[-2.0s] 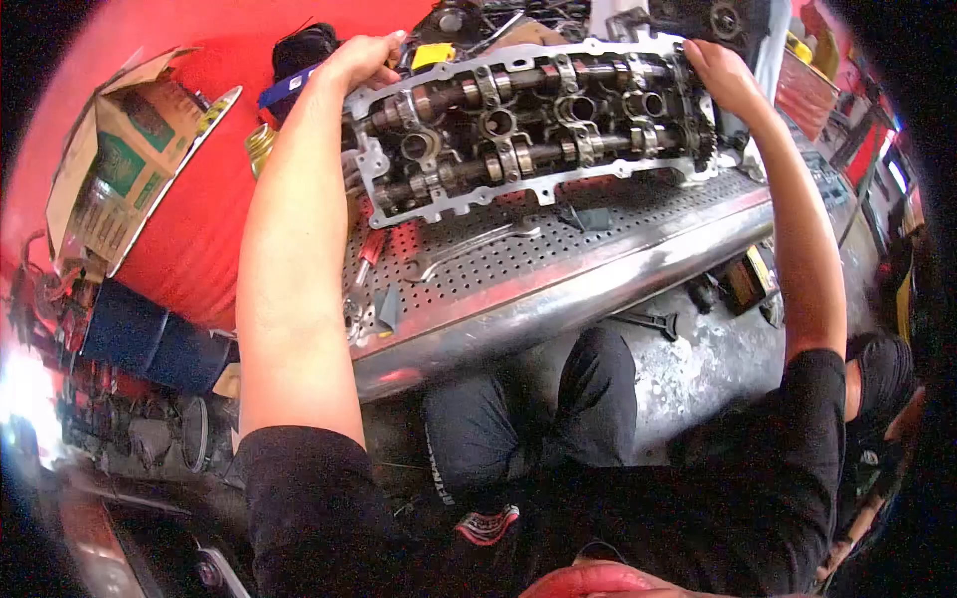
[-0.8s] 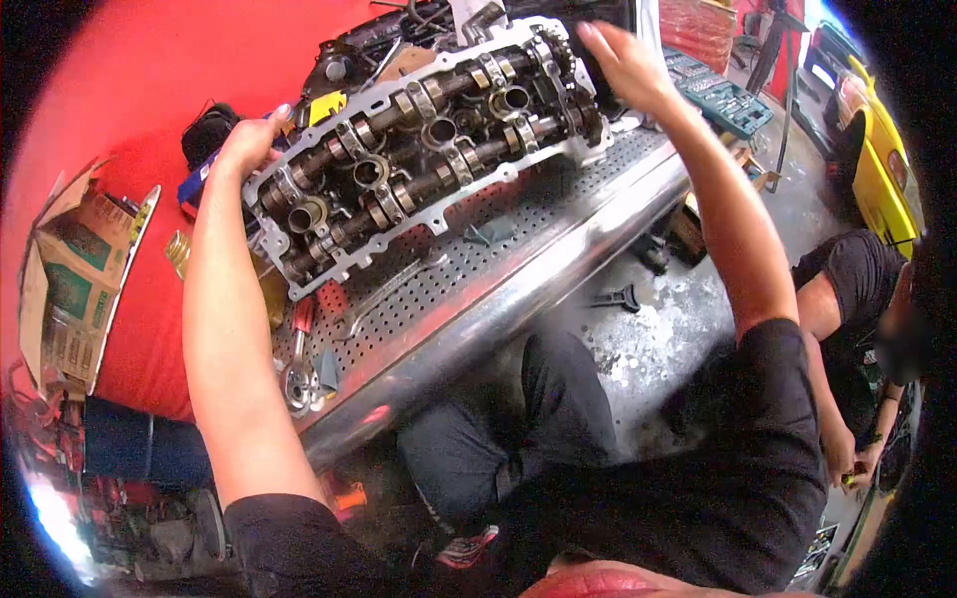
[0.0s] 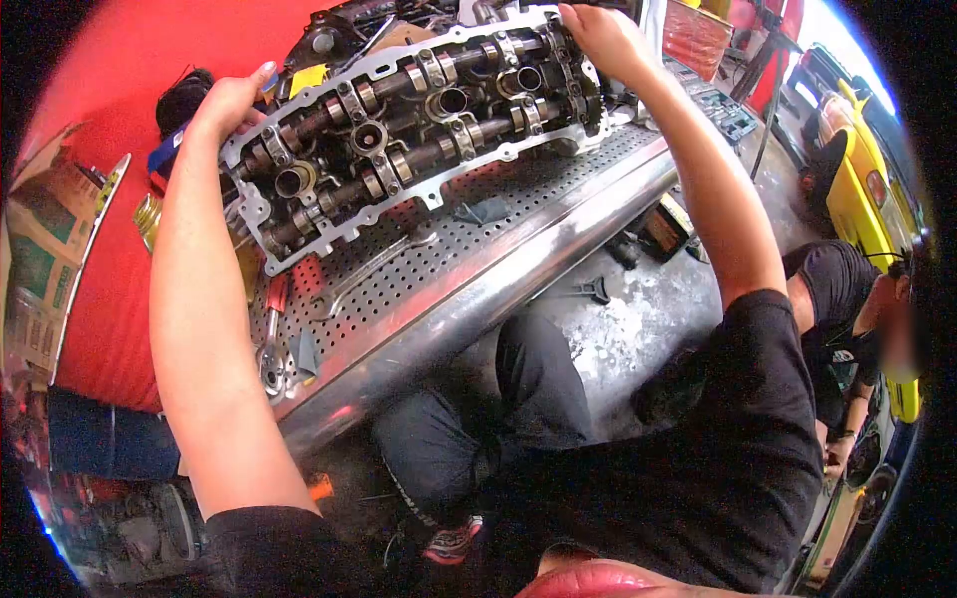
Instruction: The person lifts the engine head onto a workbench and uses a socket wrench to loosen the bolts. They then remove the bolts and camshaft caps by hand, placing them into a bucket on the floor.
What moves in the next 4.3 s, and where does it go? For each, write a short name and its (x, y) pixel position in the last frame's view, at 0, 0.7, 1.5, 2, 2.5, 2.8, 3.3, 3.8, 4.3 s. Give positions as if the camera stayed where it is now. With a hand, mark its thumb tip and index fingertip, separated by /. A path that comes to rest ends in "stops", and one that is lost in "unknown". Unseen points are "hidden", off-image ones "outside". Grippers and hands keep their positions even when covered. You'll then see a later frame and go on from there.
camshaft with sprocket: (396, 85) (401, 81) (395, 85) (398, 84) (396, 87) (399, 84) (396, 90) (382, 91) (369, 92)
left hand: (275, 63)/(262, 97) (278, 62)/(267, 99) (276, 66)/(264, 96) (277, 66)/(261, 101) (278, 65)/(264, 100) (278, 69)/(260, 102) (260, 67)/(247, 90) (612, 66)/(571, 21) (593, 64)/(565, 7)
right hand: (561, 10)/(575, 26) (592, 29)/(603, 39) (566, 18)/(577, 27) (574, 39)/(583, 46) (581, 46)/(590, 54) (554, 7)/(568, 14) (613, 50)/(589, 68) (599, 97)/(591, 95) (606, 86)/(585, 96)

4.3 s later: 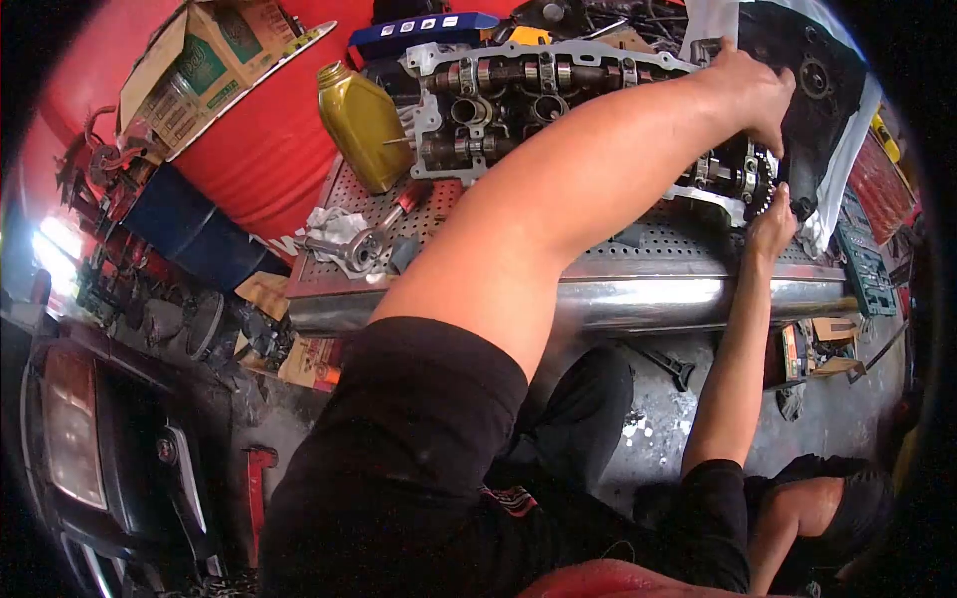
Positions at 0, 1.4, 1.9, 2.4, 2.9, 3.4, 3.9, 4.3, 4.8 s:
left hand: (778, 153)/(773, 85) (778, 148)/(778, 72) (786, 120)/(772, 46) (772, 163)/(780, 68) (783, 117)/(763, 43) (784, 152)/(775, 72) (784, 105)/(764, 46) (764, 62)/(754, 48) (787, 141)/(788, 119)

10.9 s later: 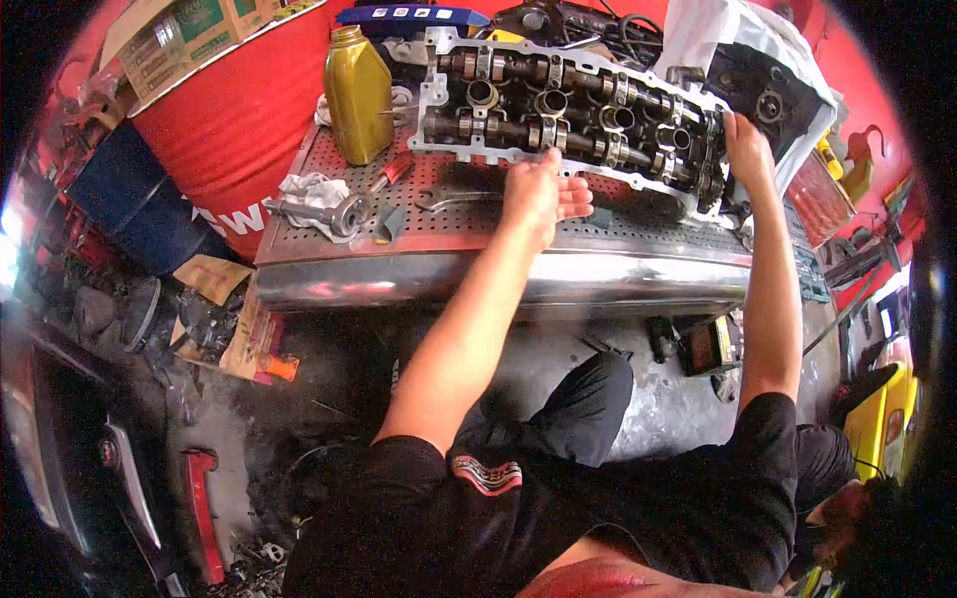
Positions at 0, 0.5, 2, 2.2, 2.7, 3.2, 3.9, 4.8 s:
right hand: (727, 120)/(731, 130) (729, 122)/(733, 125) (738, 139)/(742, 148) (745, 119)/(750, 135) (746, 135)/(749, 153) (742, 142)/(747, 151) (733, 105)/(737, 118) (729, 145)/(736, 151)

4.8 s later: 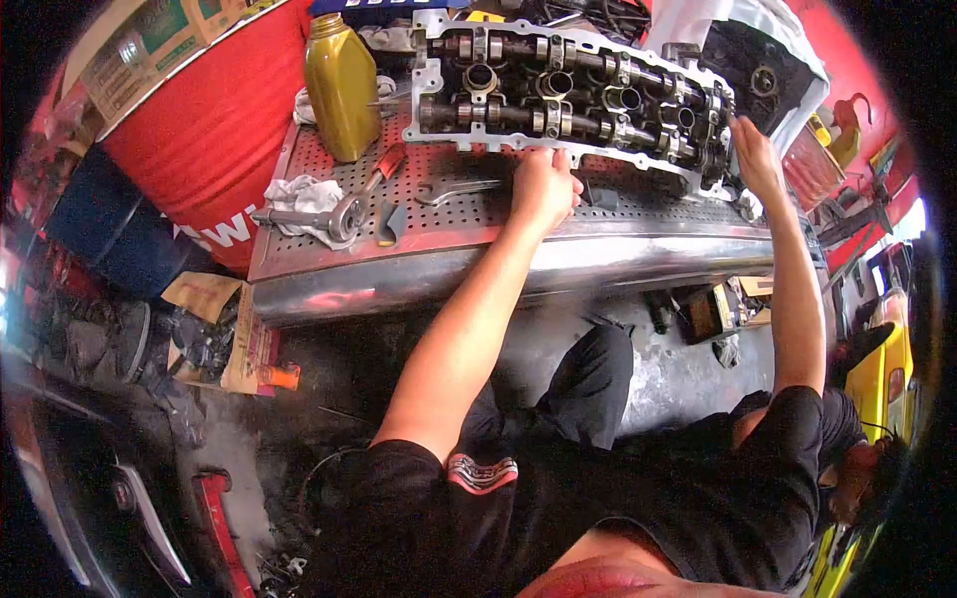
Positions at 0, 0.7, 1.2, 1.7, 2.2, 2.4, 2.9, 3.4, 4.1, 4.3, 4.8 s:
silver combination wrench: (476, 185) (476, 185) (476, 185) (476, 185) (485, 193) (518, 130) (703, 52) (714, 109) (718, 175) (726, 177) hidden
left hand: (565, 152)/(572, 167) (634, 166)/(624, 162) (746, 140)/(750, 94) (706, 127)/(697, 104) (491, 206)/(486, 197) (577, 184)/(572, 172) (749, 93)/(737, 78) (742, 114)/(732, 105) (721, 161)/(717, 155) (723, 163)/(722, 157) (755, 177)/(775, 168)
right hand: (730, 121)/(736, 127) (738, 124)/(725, 118) (729, 161)/(727, 150) (727, 161)/(720, 150) (725, 162)/(720, 152) (725, 162)/(719, 152) (724, 162)/(718, 152) (722, 159)/(717, 150) (719, 162)/(712, 151) (730, 164)/(732, 156) (749, 183)/(772, 169)

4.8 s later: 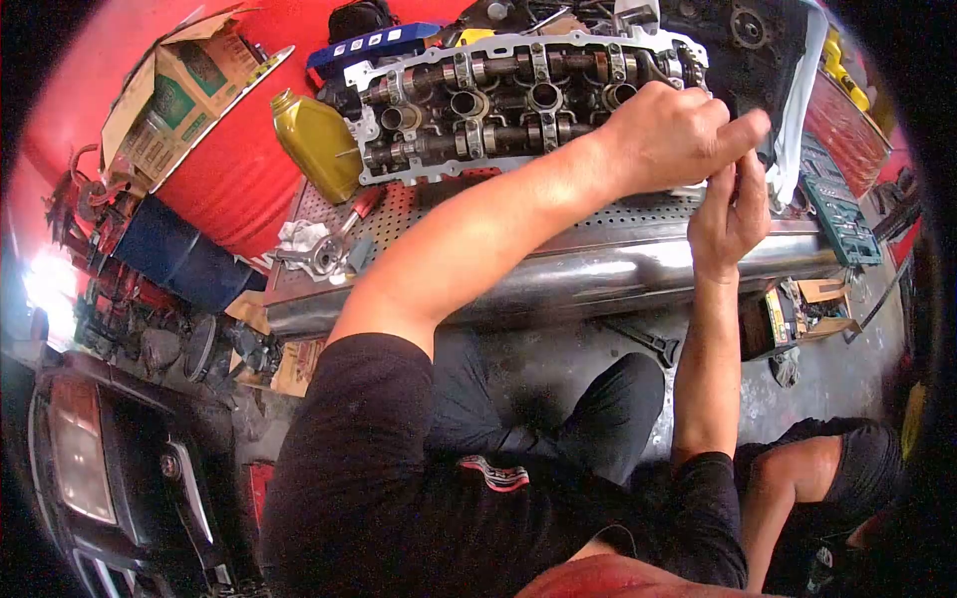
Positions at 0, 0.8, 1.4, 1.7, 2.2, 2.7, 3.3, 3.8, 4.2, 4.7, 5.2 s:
silver combination wrench: hidden hidden hidden hidden (675, 113) hidden hidden hidden (850, 301) (768, 49) hidden
left hand: (722, 147)/(742, 126) (765, 95)/(746, 90) (723, 140)/(709, 137) (740, 97)/(725, 93) (710, 217)/(702, 206) outside (764, 37)/(732, 57) (773, 7)/(765, 18) (818, 380)/(805, 372) outside (799, 68)/(784, 72)
right hand: (716, 157)/(744, 130) (715, 147)/(709, 140) (709, 146)/(706, 135) (712, 151)/(705, 144) (708, 154)/(702, 146) (718, 154)/(710, 145) (729, 166)/(725, 157) (752, 224)/(758, 214) (716, 290)/(717, 281) (648, 321)/(646, 316) (640, 316)/(633, 311)

